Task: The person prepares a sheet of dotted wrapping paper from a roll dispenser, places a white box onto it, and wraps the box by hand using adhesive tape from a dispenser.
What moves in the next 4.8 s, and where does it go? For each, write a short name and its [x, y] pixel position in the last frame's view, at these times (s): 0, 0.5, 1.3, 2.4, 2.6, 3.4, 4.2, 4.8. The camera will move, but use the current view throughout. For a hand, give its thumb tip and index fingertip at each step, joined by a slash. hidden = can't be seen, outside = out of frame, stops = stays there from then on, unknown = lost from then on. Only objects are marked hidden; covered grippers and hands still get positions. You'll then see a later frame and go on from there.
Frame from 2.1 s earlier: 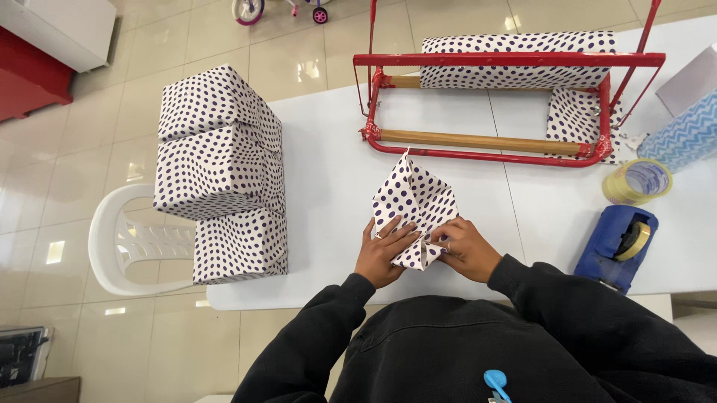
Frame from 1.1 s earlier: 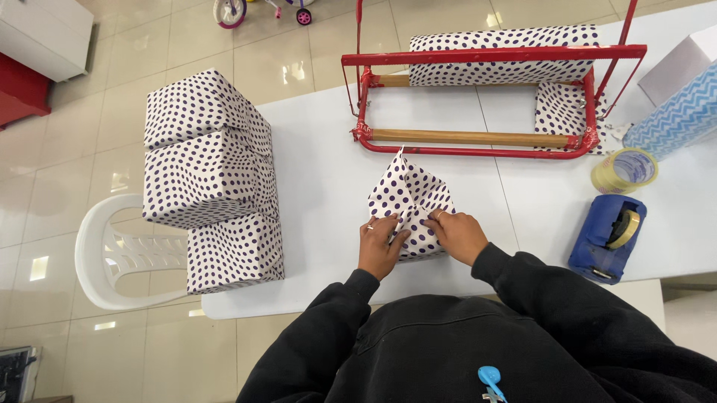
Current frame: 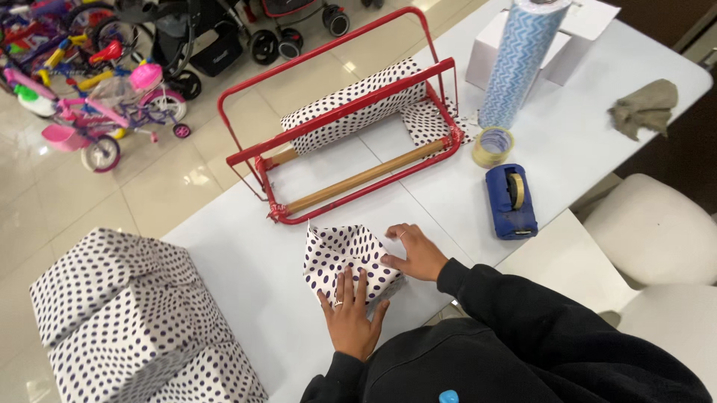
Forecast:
box wrapped in polka-dot paper: [350, 263] [352, 262] [350, 266] [351, 268] [353, 269] [368, 257] stops
left hand: [390, 300]/[365, 268] [379, 301]/[368, 268] [337, 260]/[316, 230] [368, 291]/[362, 260] [379, 311]/[362, 263] [393, 280]/[371, 250] stops
right hand: [382, 261]/[388, 242] [385, 267]/[389, 245] [353, 317]/[348, 266] [370, 307]/[368, 272] [376, 308]/[371, 260] [516, 234]/[525, 223] [520, 221]/[519, 222] [526, 228]/[525, 227]

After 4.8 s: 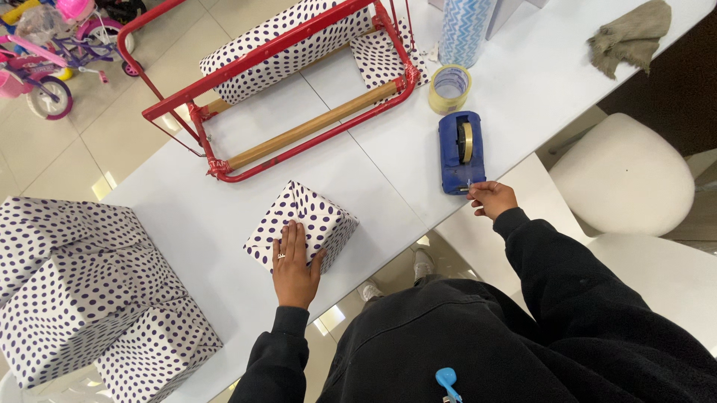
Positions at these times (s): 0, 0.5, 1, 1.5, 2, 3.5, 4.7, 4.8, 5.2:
box wrapped in polka-dot paper: [300, 227] [301, 228] [298, 230] [293, 228] [288, 235] [298, 234] [332, 248] stops
left hand: [324, 250]/[301, 224] [325, 251]/[302, 225] [324, 252]/[303, 238] [323, 253]/[304, 241] [322, 255]/[303, 247] [247, 271]/[246, 268] [277, 228]/[277, 224] [292, 232]/[293, 226] [291, 233]/[290, 214]
right hand: [471, 192]/[472, 190] [471, 195]/[485, 187] [482, 215]/[496, 208] [421, 211]/[422, 206] [308, 235]/[301, 214] [317, 195]/[327, 188] [347, 236]/[356, 227] stops

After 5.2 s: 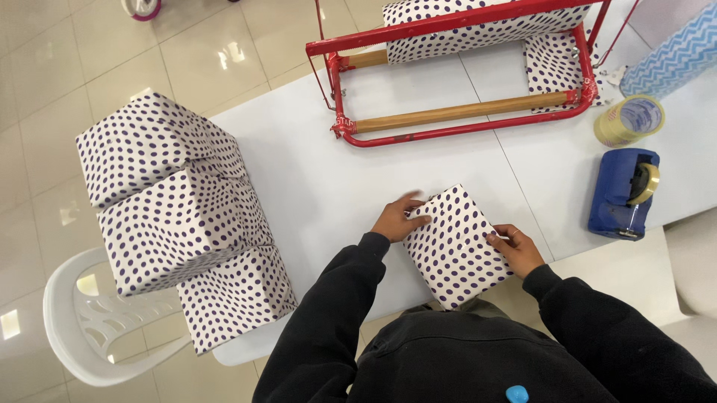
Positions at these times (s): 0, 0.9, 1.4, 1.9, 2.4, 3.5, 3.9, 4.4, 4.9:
box wrapped in polka-dot paper: [456, 245] [451, 247] [444, 215] [443, 223] [441, 222] [448, 222] [446, 221] [443, 221] [435, 220]
left hand: [429, 217]/[424, 196] [388, 213]/[393, 222] [424, 257]/[392, 220] [449, 252]/[448, 238] [454, 253]/[454, 245] [453, 250]/[449, 243] [452, 250]/[448, 243] [455, 252]/[452, 242] [455, 256]/[457, 244]
right hand: [485, 236]/[487, 231] [480, 219]/[485, 229] [493, 205]/[474, 201] [527, 228]/[518, 225] [599, 236]/[592, 235] [609, 236]/[602, 238] [599, 237]/[594, 240] [542, 247]/[538, 242] [469, 247]/[463, 227]

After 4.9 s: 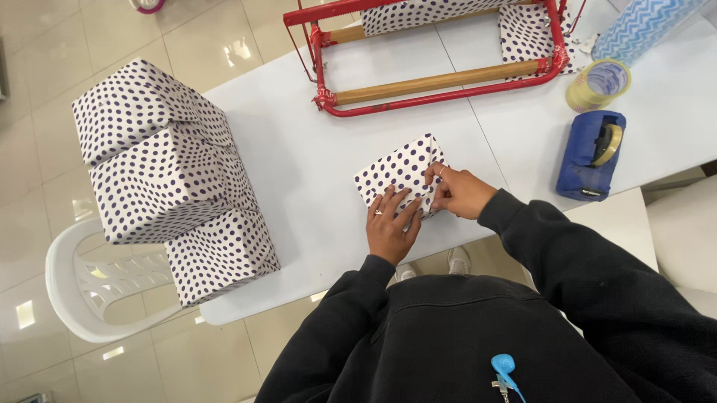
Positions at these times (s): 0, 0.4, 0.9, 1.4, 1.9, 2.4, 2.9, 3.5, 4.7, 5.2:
box wrapped in polka-dot paper: [402, 179] [402, 181] [403, 182] [410, 188] [388, 188] [296, 274] [207, 280] [306, 217] [393, 211] [395, 213]
left hand: [419, 211]/[420, 200] [420, 213]/[421, 202] [419, 214]/[420, 203] [351, 198]/[358, 199] [309, 254]/[330, 227] [294, 339]/[284, 307] [216, 336]/[217, 322] [247, 285]/[246, 235] [372, 193]/[374, 189] [389, 220]/[392, 217]
right hand: [434, 203]/[428, 185] [430, 205]/[424, 189] [442, 207]/[446, 197] [449, 164]/[450, 168] [477, 162]/[437, 168] [342, 240]/[313, 221] [232, 239]/[220, 226] [380, 236]/[371, 208] [400, 213]/[415, 211] [412, 203]/[414, 188]

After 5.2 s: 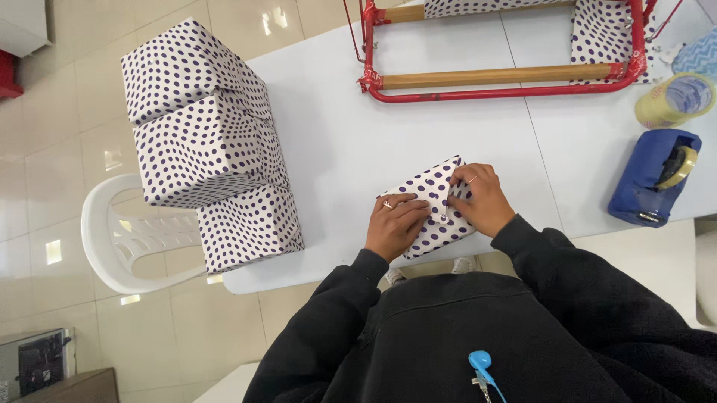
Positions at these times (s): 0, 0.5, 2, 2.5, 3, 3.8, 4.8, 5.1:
box wrapped in polka-dot paper: [431, 208] [433, 210] [432, 207] [415, 216] [268, 287] [222, 232] [229, 231] [228, 224]
left hand: [426, 215]/[429, 213] [432, 233]/[441, 222] [390, 217]/[417, 236] [356, 242]/[387, 228] [224, 360]/[254, 301] [207, 275]/[203, 281] [193, 293]/[208, 286] [245, 282]/[261, 270]
right hand: [450, 200]/[455, 185] [460, 201]/[457, 194] [471, 157]/[455, 174] [437, 172]/[415, 168] [287, 274]/[242, 257] [238, 229]/[258, 194] [271, 215]/[284, 189] [341, 210]/[346, 191]

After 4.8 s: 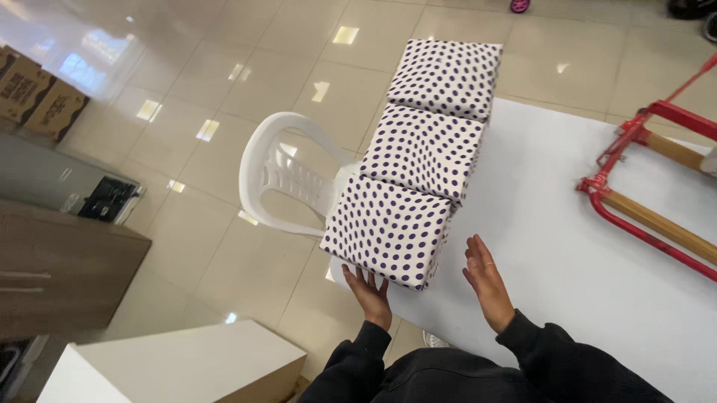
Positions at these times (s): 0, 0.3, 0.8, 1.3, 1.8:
left hand: [343, 269]/[340, 263] [379, 285]/[384, 279] [456, 309]/[459, 311] [505, 358]/[501, 361] [604, 385]/[599, 384]
right hand: [472, 258]/[482, 236] [534, 296]/[534, 276] [542, 332]/[529, 322] [598, 401]/outside outside

